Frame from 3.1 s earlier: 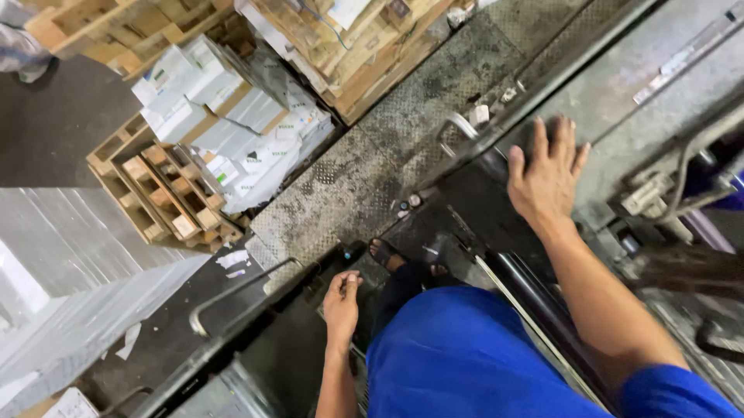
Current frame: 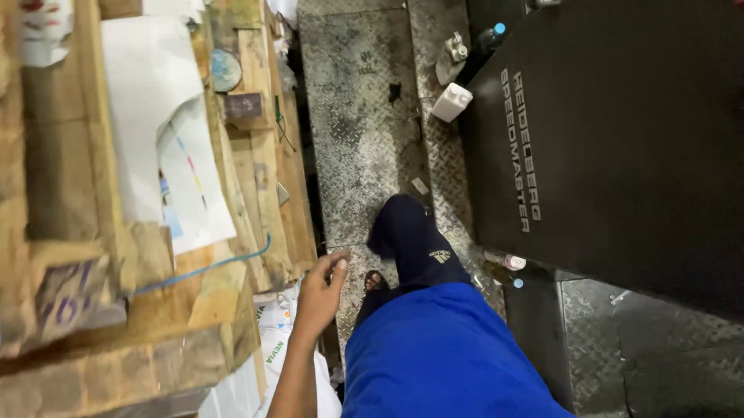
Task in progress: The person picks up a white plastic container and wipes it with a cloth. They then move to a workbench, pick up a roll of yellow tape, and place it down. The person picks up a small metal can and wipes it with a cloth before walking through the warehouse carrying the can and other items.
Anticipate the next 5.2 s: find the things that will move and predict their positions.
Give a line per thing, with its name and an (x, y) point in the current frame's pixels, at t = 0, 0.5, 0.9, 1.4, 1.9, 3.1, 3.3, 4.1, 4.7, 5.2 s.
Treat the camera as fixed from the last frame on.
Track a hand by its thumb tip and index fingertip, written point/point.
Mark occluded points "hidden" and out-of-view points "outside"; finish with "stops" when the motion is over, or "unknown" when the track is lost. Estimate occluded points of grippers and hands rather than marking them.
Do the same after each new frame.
white plastic container: (451, 102) (451, 102) (440, 104) (444, 100) (446, 106) (435, 103) (426, 86) outside outside (474, 56)
small dark metal blade: hidden (335, 156) (333, 143) (331, 129) (340, 118) (335, 117) (366, 79) hidden hidden hidden
left hand: (347, 262)/(349, 253) (346, 150)/(348, 150) (335, 150)/(334, 152) (338, 127)/(337, 131) (346, 117)/(346, 120) (344, 113)/(342, 113) (373, 80)/(368, 77) outside outside (465, 58)/(501, 28)
right hand: (617, 257)/(623, 232) (455, 104)/(462, 88) (447, 101)/(446, 93) (446, 95)/(451, 87) (449, 106)/(449, 94) (440, 93)/(450, 84) (433, 72)/(447, 65) outside outside (508, 27)/(539, 30)

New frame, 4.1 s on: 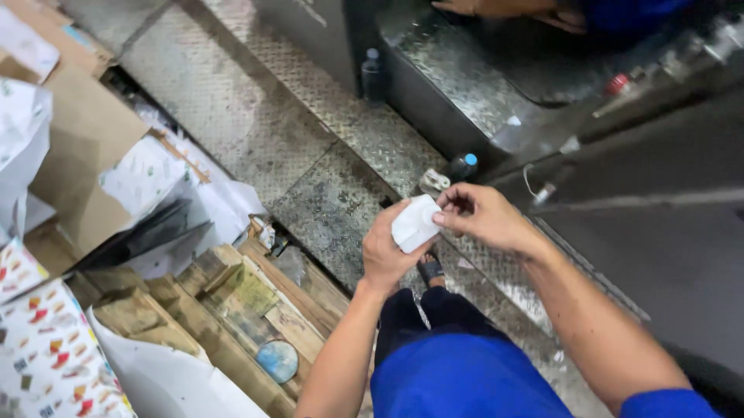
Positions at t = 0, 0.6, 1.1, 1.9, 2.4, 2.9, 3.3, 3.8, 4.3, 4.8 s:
white plastic container: (416, 223) (463, 224) (594, 341) outside outside outside outside outside outside outside
left hand: (433, 236)/(403, 202) (466, 241)/(467, 208) (558, 352)/(580, 325) outside outside outside outside outside outside outside
right hand: (438, 218)/(438, 207) (478, 245)/(494, 217) (610, 357)/(639, 341) outside outside outside outside outside outside outside

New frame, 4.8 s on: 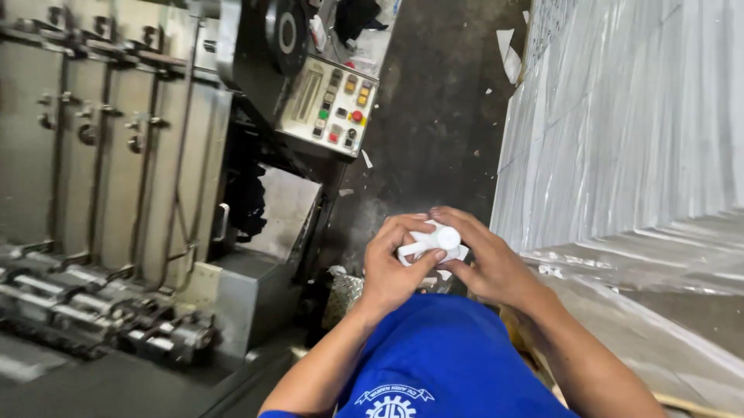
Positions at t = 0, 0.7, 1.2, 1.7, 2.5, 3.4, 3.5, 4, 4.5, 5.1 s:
white plastic container: (435, 243) (416, 101) (397, 30) (385, 18) (371, 16) stops
small dark metal blade: hidden (425, 68) hidden hidden hidden outside outside (374, 4) (376, 1) outside
left hand: (439, 253)/(416, 255) (423, 108)/(403, 111) (407, 32)/(396, 43) (393, 18)/(389, 29) (379, 15)/(376, 28) (383, 14)/(363, 21) stops
right hand: (444, 267)/(436, 216) (412, 71)/(408, 66) (370, 63)/(367, 59) (380, 47)/(374, 46) (384, 34)/(381, 37) outside outside outside (392, 0)/outside outside

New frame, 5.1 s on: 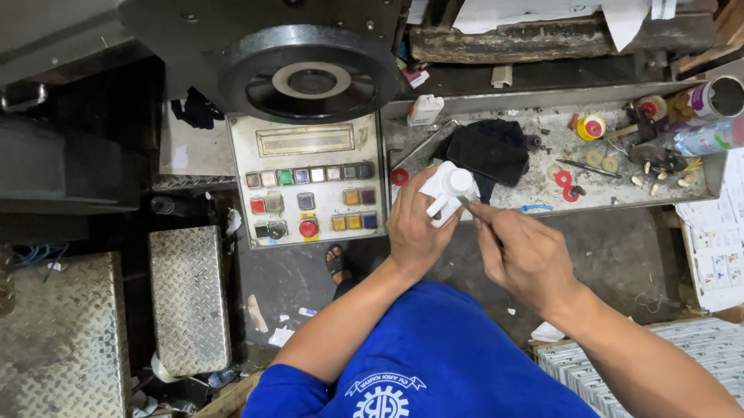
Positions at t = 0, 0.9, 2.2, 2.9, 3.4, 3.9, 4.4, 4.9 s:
left hand: (459, 205)/(434, 194) (460, 212)/(440, 202) (457, 214)/(453, 169) (458, 222)/(456, 177) (454, 224)/(457, 178) (452, 220)/(452, 169) (445, 221)/(469, 179) (476, 218)/(444, 152)
right hand: (477, 220)/(474, 204) (459, 219)/(459, 198) (482, 219)/(470, 196) (481, 238)/(468, 210) (493, 239)/(465, 208) (501, 231)/(480, 209) (500, 227)/(479, 205) (487, 226)/(478, 204)

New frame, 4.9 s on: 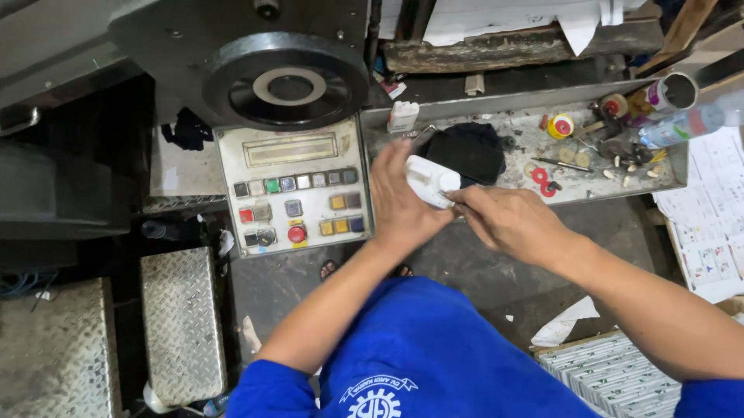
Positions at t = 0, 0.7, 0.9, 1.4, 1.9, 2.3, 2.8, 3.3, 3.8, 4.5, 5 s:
white plastic container: (431, 182) (436, 176) (440, 176) (442, 176) (440, 175) stops
left hand: (457, 209)/(421, 146) (443, 205)/(429, 136) (446, 206)/(433, 137) (456, 202)/(423, 146) (456, 189)/(415, 148) (450, 188)/(415, 147) (450, 192)/(418, 145) (455, 193)/(429, 136) (448, 198)/(431, 135) (448, 199)/(430, 136) (453, 189)/(419, 140)

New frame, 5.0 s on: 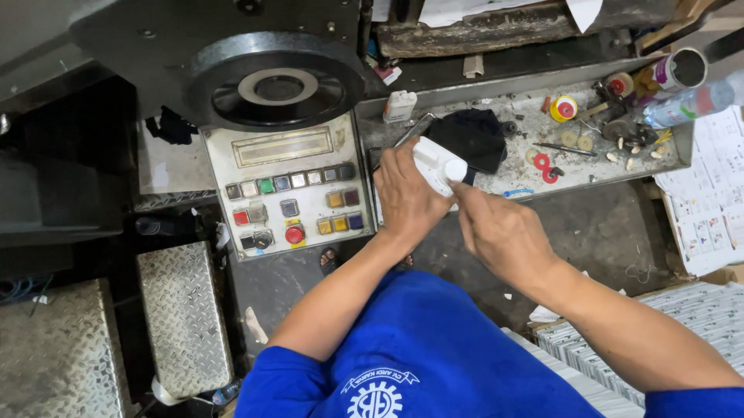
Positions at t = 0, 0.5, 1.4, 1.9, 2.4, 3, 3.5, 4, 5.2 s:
white plastic container: (438, 166) (439, 166) (421, 172) (422, 172) (420, 171) (423, 174) (417, 177) (428, 178) (430, 178)
small dark metal blade: (450, 182) (448, 183) (452, 197) (440, 197) (437, 201) (427, 204) (441, 200) (425, 195) (421, 200)
left hand: (451, 185)/(415, 136) (456, 186)/(413, 135) (422, 212)/(422, 137) (423, 211)/(422, 137) (421, 211)/(419, 139) (423, 211)/(418, 140) (422, 224)/(420, 144) (431, 208)/(419, 154) (437, 206)/(417, 154)
right hand: (462, 209)/(458, 185) (465, 208)/(457, 186) (486, 208)/(468, 192) (487, 214)/(445, 193) (482, 225)/(443, 202) (468, 230)/(435, 198) (484, 214)/(453, 198) (458, 210)/(434, 193) (442, 222)/(427, 200)

